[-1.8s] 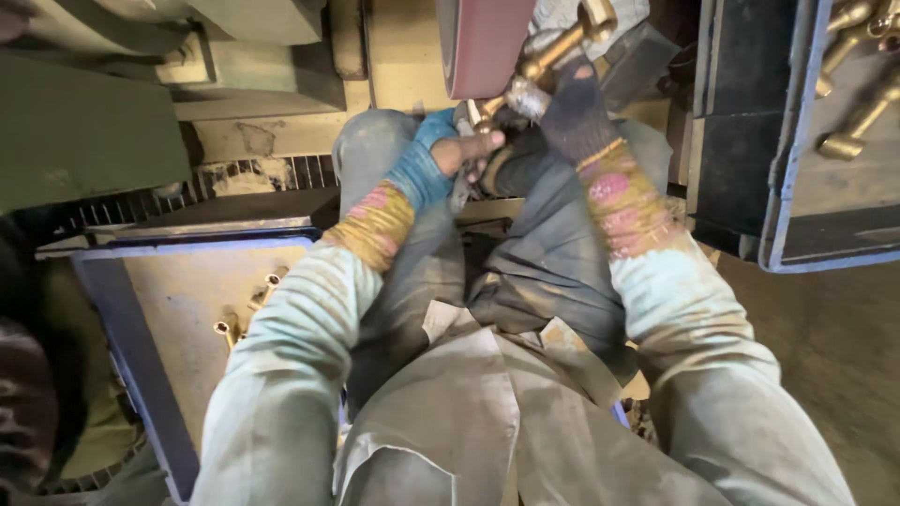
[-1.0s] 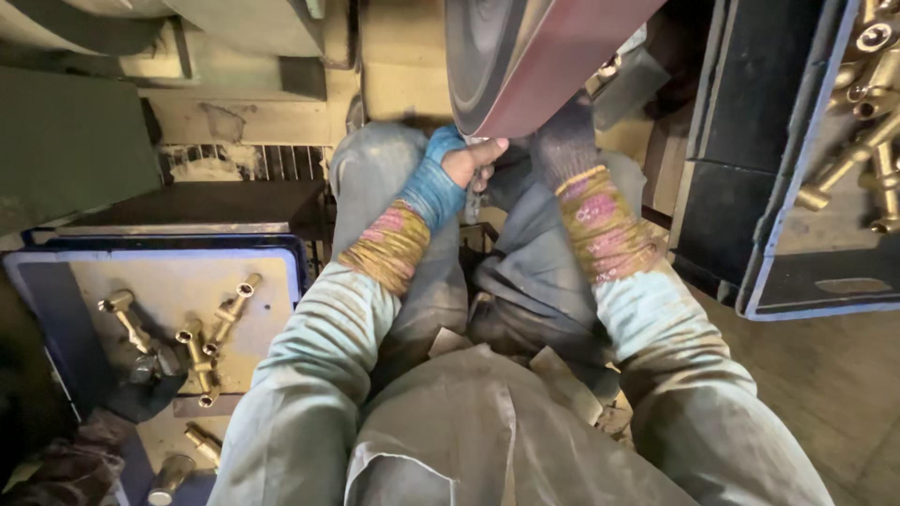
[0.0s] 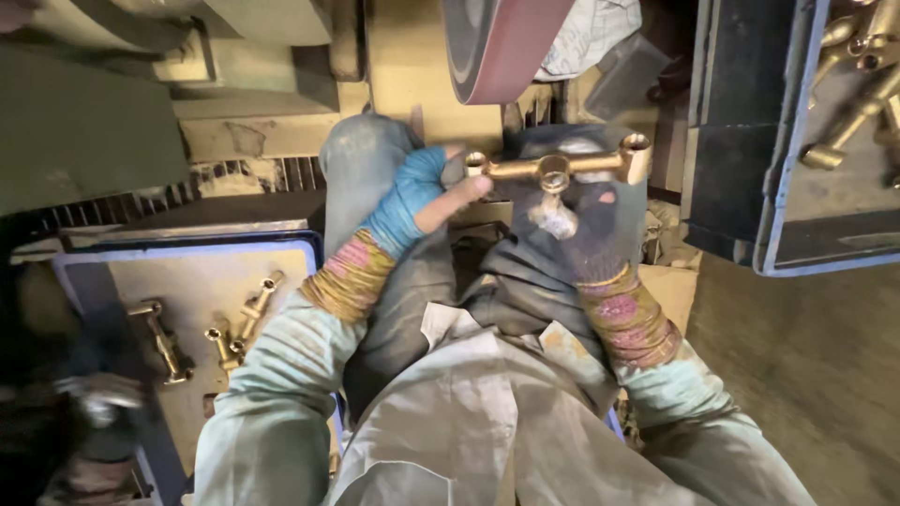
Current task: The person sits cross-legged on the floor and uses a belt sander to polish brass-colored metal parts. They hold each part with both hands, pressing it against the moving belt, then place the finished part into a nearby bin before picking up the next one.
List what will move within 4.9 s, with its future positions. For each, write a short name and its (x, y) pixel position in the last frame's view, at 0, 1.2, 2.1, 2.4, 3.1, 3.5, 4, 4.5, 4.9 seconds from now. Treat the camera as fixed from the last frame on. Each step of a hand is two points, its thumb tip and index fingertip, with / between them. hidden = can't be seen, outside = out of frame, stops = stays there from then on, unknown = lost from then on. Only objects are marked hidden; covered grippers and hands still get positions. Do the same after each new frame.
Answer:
brass pipe fitting: (554, 169) (585, 33) (548, 120) (507, 282) (568, 161) (538, 65) (587, 32) (557, 77) (558, 92)
small gray rag: (454, 169) (474, 172) (473, 155) (458, 198) (468, 195) (469, 171) (471, 177) (465, 173) (469, 163)
left hand: (485, 184)/(485, 179) (500, 111)/(496, 112) (504, 174)/(495, 171) (477, 244)/(474, 196) (502, 213)/(500, 178) (504, 140)/(491, 140) (504, 117)/(497, 116) stops
right hand: (549, 199)/(560, 163) (510, 79)/(519, 49) (530, 157)/(530, 131) (567, 215)/(544, 191) (565, 184)/(558, 159) (540, 99)/(541, 82) (526, 89)/(522, 72) (526, 117)/(525, 96) (519, 128)/(520, 104)

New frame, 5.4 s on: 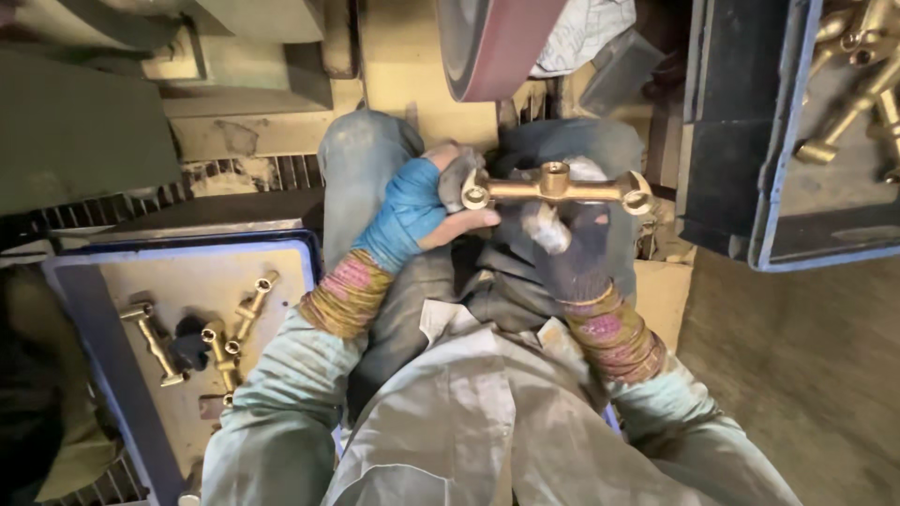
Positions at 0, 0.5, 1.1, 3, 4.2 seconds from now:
brass pipe fitting: (554, 187) (534, 100) (576, 23) (260, 282) hidden
small gray rag: (458, 180) (459, 164) (465, 176) (218, 232) (322, 235)
left hand: (492, 218)/(473, 173) (491, 166)/(481, 143) (494, 121)/(482, 124) (255, 251)/(244, 245) (342, 237)/(334, 225)
right hand: (511, 217)/(547, 173) (523, 125)/(540, 88) (510, 74)/(511, 42) (648, 240)/(678, 224) (709, 194)/(712, 195)

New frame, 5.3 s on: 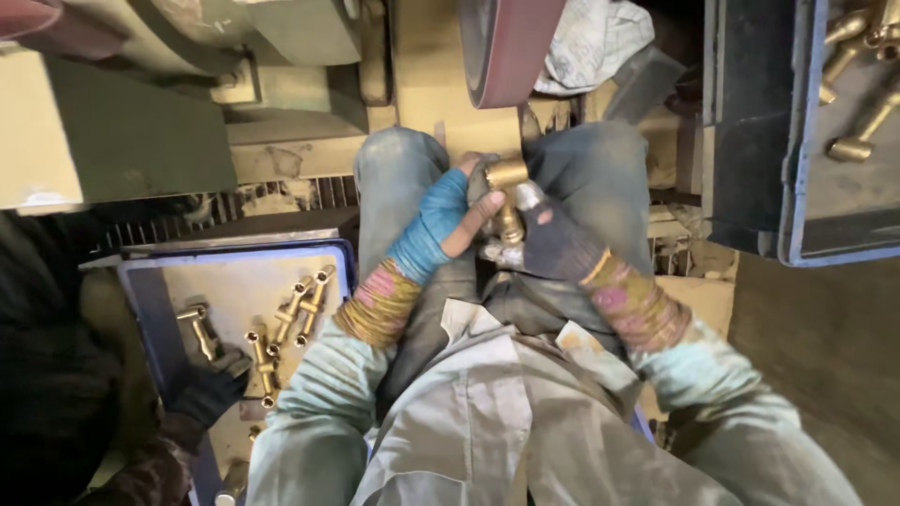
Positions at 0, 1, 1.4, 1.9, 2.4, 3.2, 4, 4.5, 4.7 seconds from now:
brass pipe fitting: (509, 214) (497, 168) (500, 143) (500, 172) (493, 169) (517, 204) (501, 163) (503, 156) (503, 171)
small gray rag: (480, 180) (475, 122) (474, 125) (477, 126) (464, 125) (475, 163) (470, 121) (468, 120) (471, 131)
left hand: (500, 192)/(496, 152) (490, 121)/(494, 118) (492, 122)/(500, 118) (494, 125)/(499, 116) (479, 123)/(480, 126) (493, 188)/(492, 150) (486, 123)/(491, 120) (486, 114)/(498, 110) (485, 125)/(494, 128)
right hand: (491, 244)/(496, 189) (481, 175)/(488, 135) (488, 167)/(494, 137) (481, 182)/(488, 150) (476, 179)/(482, 148) (531, 179)/(539, 145) (484, 179)/(484, 153) (494, 162)/(479, 142) (495, 187)/(480, 155)

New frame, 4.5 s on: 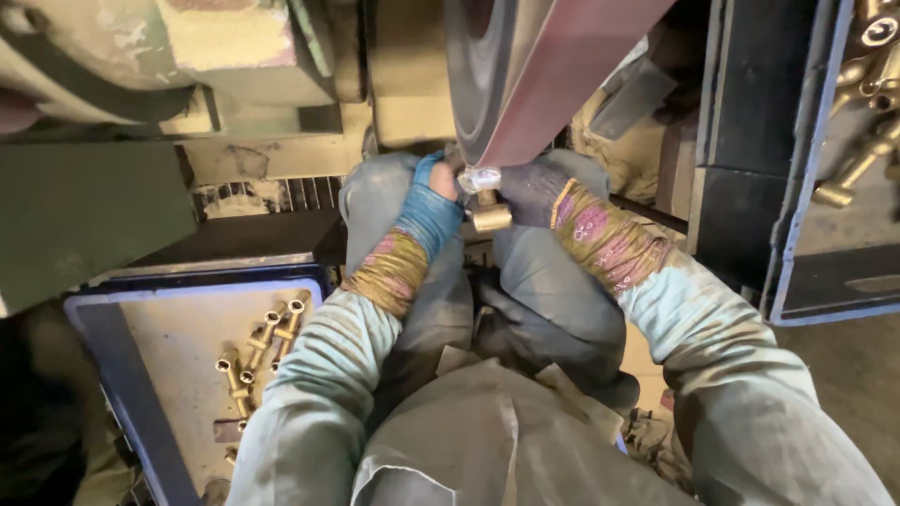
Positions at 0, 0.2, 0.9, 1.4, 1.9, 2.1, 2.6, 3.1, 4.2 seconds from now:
brass pipe fitting: (487, 201) (485, 219) (483, 214) (485, 203) (501, 302) (477, 327) (492, 283) (476, 224) (483, 207)
small gray rag: (451, 157) (454, 170) (459, 163) (431, 203) (392, 259) (407, 272) (454, 253) (454, 190) hidden
left hand: (470, 153)/(482, 148) (469, 166)/(478, 168) (474, 166)/(468, 169) (469, 160)/(476, 155) (406, 280)/(417, 262) (420, 294)/(430, 259) (481, 285)/(469, 239) (471, 196)/(467, 176) (468, 157)/(481, 158)
right hand: (477, 211)/(462, 189) (477, 240)/(462, 208) (467, 227)/(465, 200) (474, 209)/(474, 187) (509, 315)/(509, 285) (511, 299)/(486, 292) (468, 311)/(472, 259) (452, 245)/(453, 199) unknown

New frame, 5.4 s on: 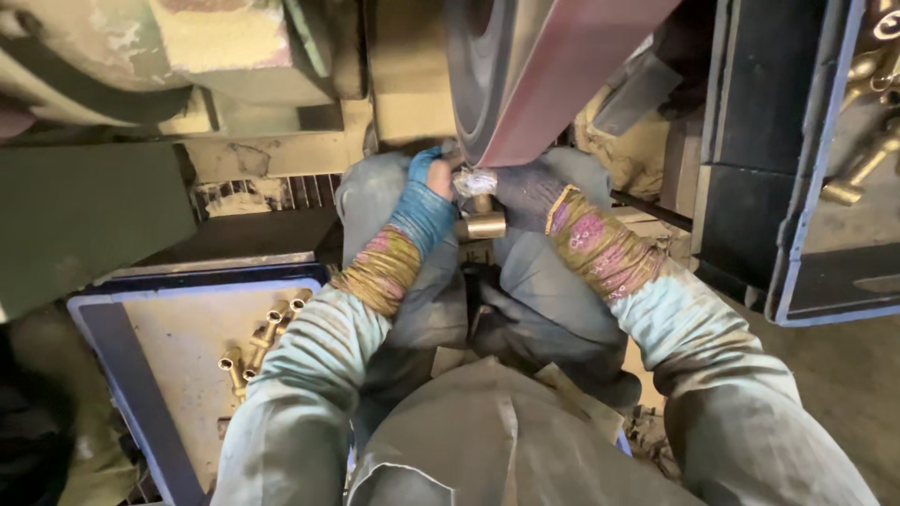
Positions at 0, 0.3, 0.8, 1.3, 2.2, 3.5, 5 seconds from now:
brass pipe fitting: (482, 207) (483, 215) (496, 279) (482, 218) (484, 222) (484, 179) (497, 294)
small gray rag: hidden (452, 172) (449, 255) (451, 165) (450, 170) hidden (467, 266)
left hand: (465, 157)/(472, 150) (471, 182)/(477, 159) (486, 266)/(464, 228) (467, 174)/(475, 160) (469, 176)/(476, 161) (468, 155)/(479, 147) (484, 301)/(483, 266)

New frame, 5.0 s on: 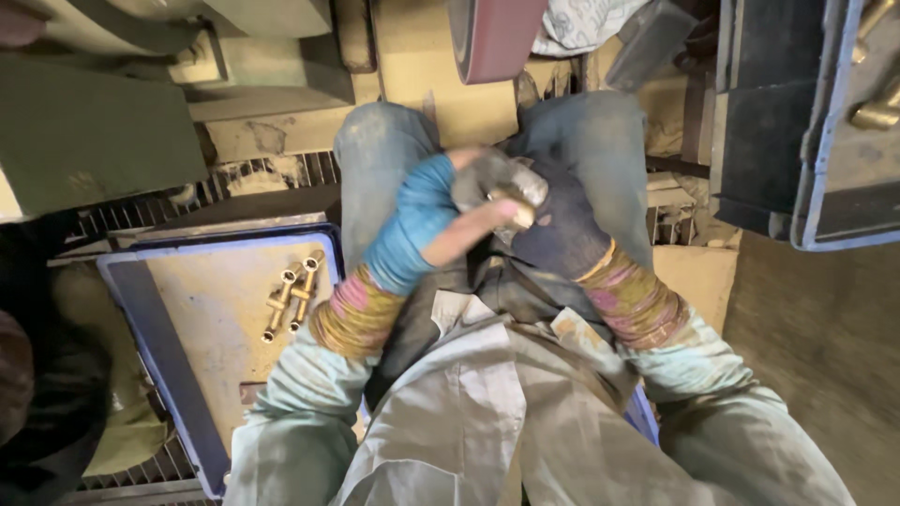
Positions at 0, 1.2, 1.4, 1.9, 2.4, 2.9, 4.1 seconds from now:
brass pipe fitting: (515, 211) (493, 135) (491, 140) (496, 146) (491, 139) (493, 141) (540, 35)
small gray rag: (482, 179) (464, 114) (466, 111) (465, 111) (455, 106) (454, 104) (481, 159)
left hand: (502, 212)/(499, 179) (489, 118)/(484, 103) (489, 110)/(481, 92) (489, 107)/(478, 96) (483, 98)/(481, 108) (481, 106)/(483, 115) (507, 112)/(496, 114)
right hand: (492, 219)/(499, 173) (473, 167)/(473, 142) (468, 167)/(468, 145) (478, 164)/(480, 150) (475, 174)/(481, 163) (475, 160)/(482, 137) (528, 63)/(556, 31)

